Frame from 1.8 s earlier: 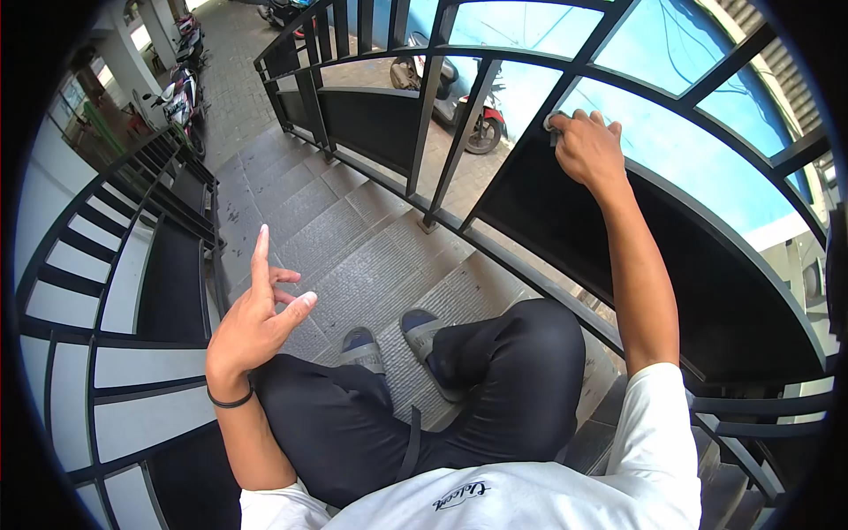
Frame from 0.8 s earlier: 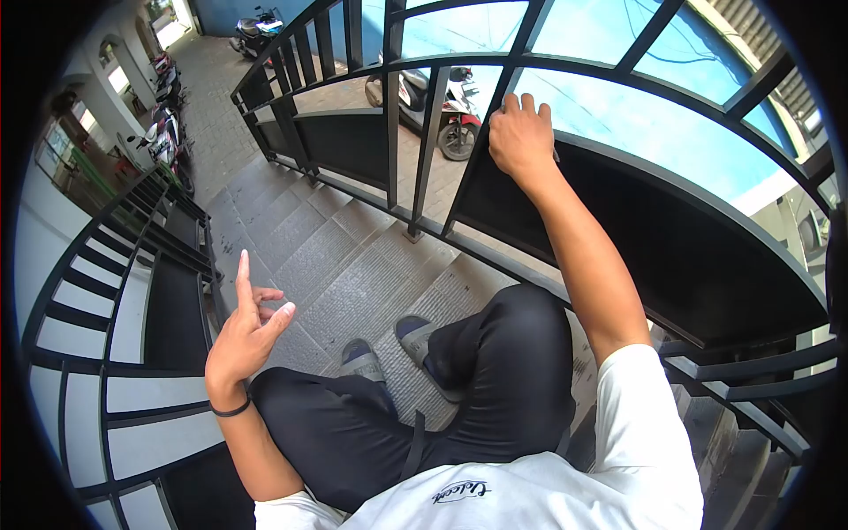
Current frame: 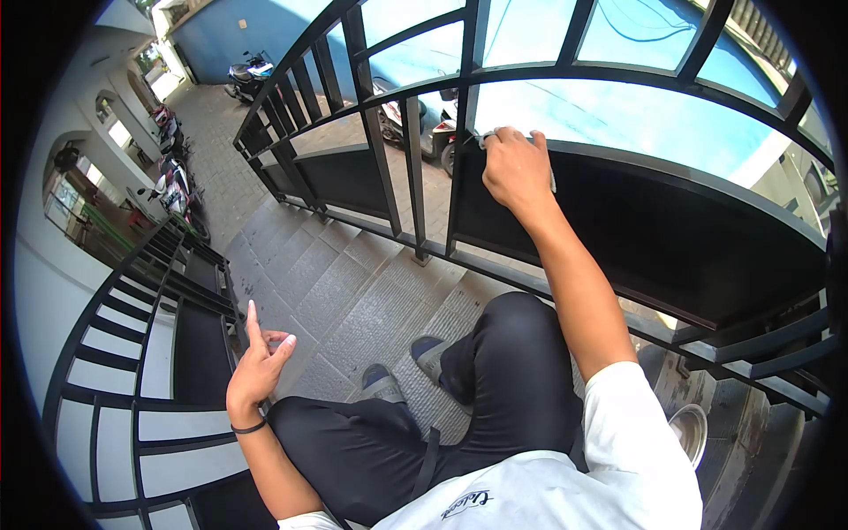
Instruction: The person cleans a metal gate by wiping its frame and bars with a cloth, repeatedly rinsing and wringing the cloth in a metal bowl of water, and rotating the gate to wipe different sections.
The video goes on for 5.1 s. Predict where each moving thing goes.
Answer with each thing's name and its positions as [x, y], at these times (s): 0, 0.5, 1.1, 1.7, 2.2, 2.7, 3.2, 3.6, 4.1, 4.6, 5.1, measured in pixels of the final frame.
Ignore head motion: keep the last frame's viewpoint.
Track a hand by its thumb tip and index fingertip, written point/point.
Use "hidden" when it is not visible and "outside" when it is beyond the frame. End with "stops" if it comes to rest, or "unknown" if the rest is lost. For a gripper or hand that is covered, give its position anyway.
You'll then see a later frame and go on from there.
grey cleaning cloth: [488, 138] [481, 91] [475, 90] outside outside [478, 62] [474, 83] [471, 100] [467, 121] hidden hidden
left hand: [290, 338]/[248, 302] [295, 330]/[254, 300] [293, 331]/[248, 303] [365, 283]/[325, 229] [356, 303]/[319, 253] [341, 308]/[304, 256] [337, 312]/[300, 256] [338, 314]/[298, 252] [333, 319]/[293, 257] [346, 312]/[303, 254] [353, 309]/[334, 264]
right hand: [495, 153]/[495, 146] [461, 100]/[475, 77] [466, 93]/[466, 85] outside outside [477, 77]/[481, 65] [485, 80]/[492, 76] [480, 82]/[489, 87] [465, 73]/[482, 60] [471, 78]/[479, 86] [467, 78]/[472, 89]

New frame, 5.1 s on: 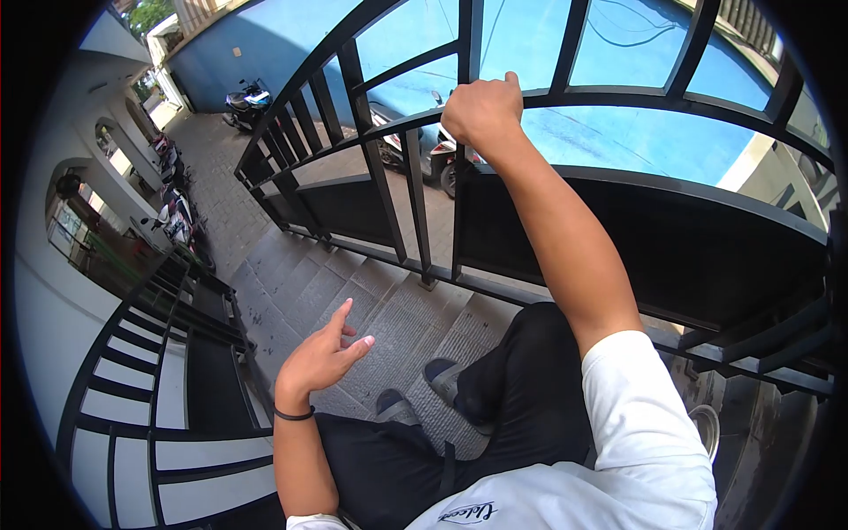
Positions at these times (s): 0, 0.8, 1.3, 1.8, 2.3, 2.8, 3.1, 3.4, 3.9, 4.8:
grey cleaning cloth: hidden [574, 109] [606, 67] [600, 72] [588, 75] hidden hidden hidden [581, 78] [570, 132]
left hand: [369, 341]/[347, 298] [427, 48]/[402, 24] [492, 27]/[466, 43] [491, 28]/[462, 45] [491, 27]/[465, 42] [490, 29]/[466, 45] [490, 25]/[462, 42] stops
right hand: [464, 111]/[470, 122] [643, 94]/[603, 76] [583, 96]/[587, 83] [573, 113]/[578, 88] [581, 105]/[589, 116] [573, 107]/[584, 120] [574, 99]/[583, 101] [573, 106]/[580, 112] [573, 108]/[580, 113] [585, 109]/[588, 114]

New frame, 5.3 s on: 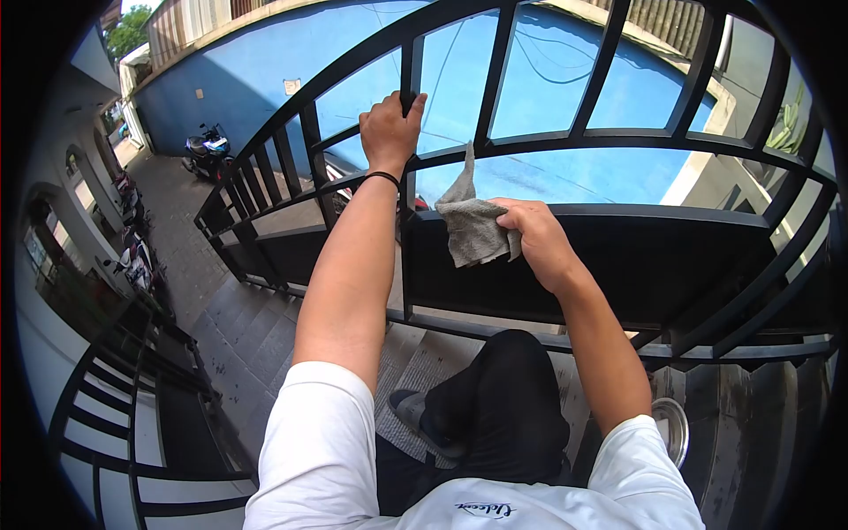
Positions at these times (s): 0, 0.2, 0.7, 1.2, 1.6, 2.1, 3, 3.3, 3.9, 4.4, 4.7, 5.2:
grey cleaning cloth: [476, 225] [449, 272] [436, 250] [407, 126] [452, 142] [432, 153] [458, 146] [444, 164] [554, 131] [552, 156] [597, 125] [543, 150]
left hand: [426, 94]/[404, 104] [429, 94]/[405, 108] [413, 259]/[430, 245] [437, 144]/[437, 140] [460, 193]/[461, 150] [445, 187]/[435, 163] [464, 177]/[459, 147] [452, 188]/[437, 152] [588, 183]/[567, 126] [575, 187]/[568, 167] [635, 170]/[603, 142] [552, 166]/[560, 142]
right hand: [500, 216]/[472, 212] [488, 229]/[458, 225] [463, 209]/[439, 207] [434, 222]/[425, 238] [426, 239]/[417, 250] [414, 267]/[416, 269] [419, 291]/[422, 276] [428, 291]/[431, 273] [446, 295]/[432, 268] [431, 285]/[428, 269] [472, 269]/[451, 256] [574, 342]/[544, 320]

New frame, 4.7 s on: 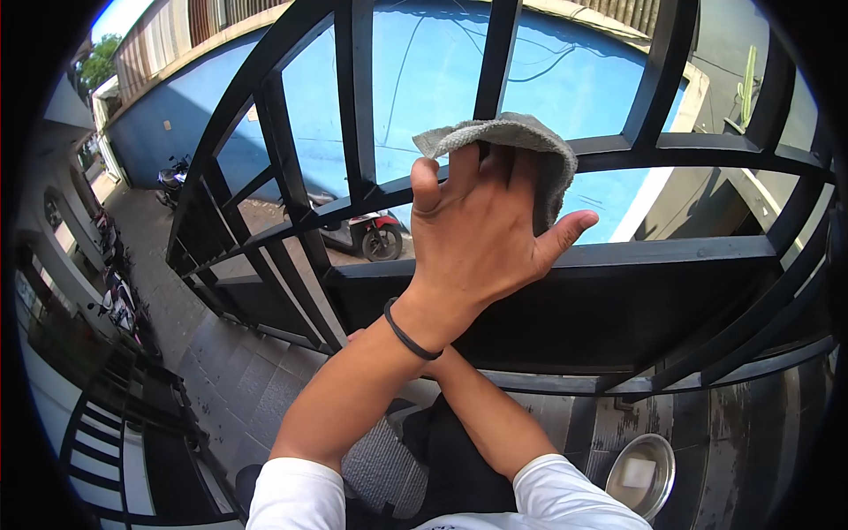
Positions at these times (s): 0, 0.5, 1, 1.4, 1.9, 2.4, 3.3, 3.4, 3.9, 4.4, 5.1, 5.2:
grey cleaning cloth: [510, 146] [380, 230] [554, 289] [554, 161] [526, 182] [486, 172] [482, 169] [478, 169] [473, 170] [475, 168] [487, 169] [476, 170]
left hand: [576, 210]/[524, 170] [393, 257]/[417, 205] [429, 232]/[407, 265] [368, 161]/[333, 136] [381, 129]/[383, 162] [379, 131]/[383, 160] [377, 131]/[379, 156] [380, 134]/[379, 157] [378, 130]/[379, 153] stops
right hand: [376, 347]/[360, 325] [451, 483]/[430, 437] [606, 265]/[592, 234] [551, 182]/[560, 113] [486, 187]/[508, 143] [474, 185]/[506, 132] [485, 180]/[503, 149] [492, 157]/[511, 139] [488, 156]/[509, 153] [503, 170]/[516, 186] [485, 197]/[501, 162] [483, 176]/[502, 154]

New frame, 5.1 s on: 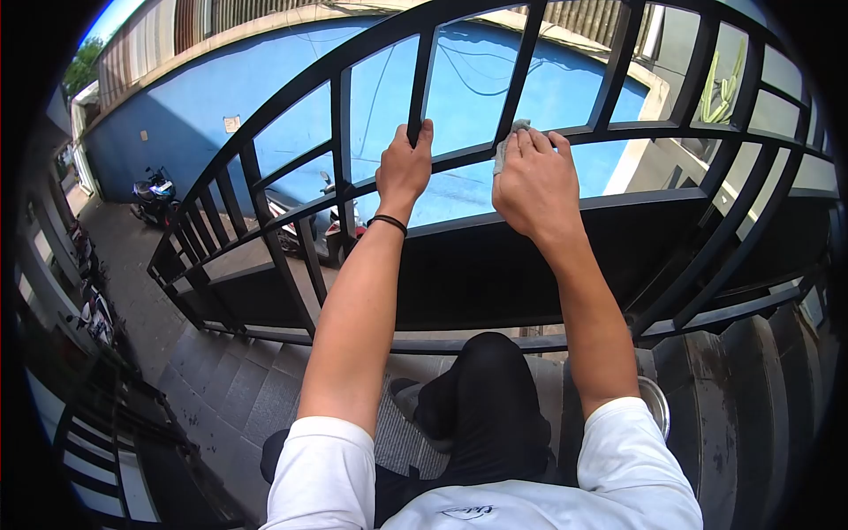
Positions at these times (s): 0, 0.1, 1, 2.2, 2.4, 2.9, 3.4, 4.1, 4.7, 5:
grey cleaning cloth: [509, 143] [502, 144] [536, 153] [603, 278] [622, 260] [626, 128] [617, 127] [591, 121] [635, 127] [708, 126]
right hand: [510, 157]/[515, 140] [510, 145]/[516, 136] [562, 154]/[562, 128] [657, 247]/[627, 239] [667, 254]/[656, 220] [625, 149]/[620, 124] [623, 163]/[620, 134] [618, 130]/[616, 138] [656, 146]/[652, 128] [708, 142]/[711, 127]

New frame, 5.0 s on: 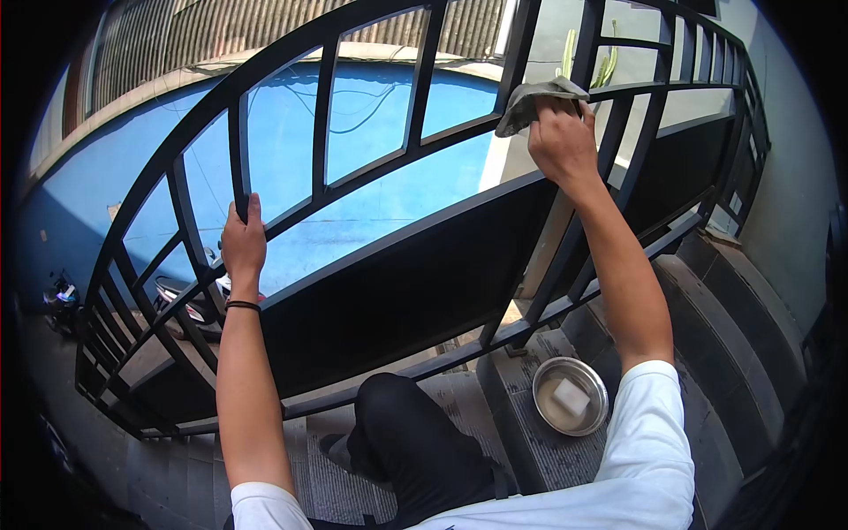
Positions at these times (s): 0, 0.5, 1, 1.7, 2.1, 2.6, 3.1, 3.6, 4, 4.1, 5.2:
grey cleaning cloth: [537, 102] [522, 106] [524, 104] [537, 95] outside [355, 12] [174, 162] outside outside outside [629, 1]
left hand: [254, 190]/[255, 212] [254, 189]/[254, 207] [253, 190]/[253, 208] [253, 192]/[253, 210] [252, 193]/[252, 212] [254, 194]/[254, 211] [261, 211]/[253, 207] [254, 194]/[253, 212] [252, 194]/[252, 212] stops
right hand: [539, 118]/[542, 101] [529, 127]/[525, 120] [538, 117]/[531, 110] [534, 98]/[534, 82] outside [338, 36]/outside [178, 185]/[159, 160] outside outside outside [621, 1]/outside

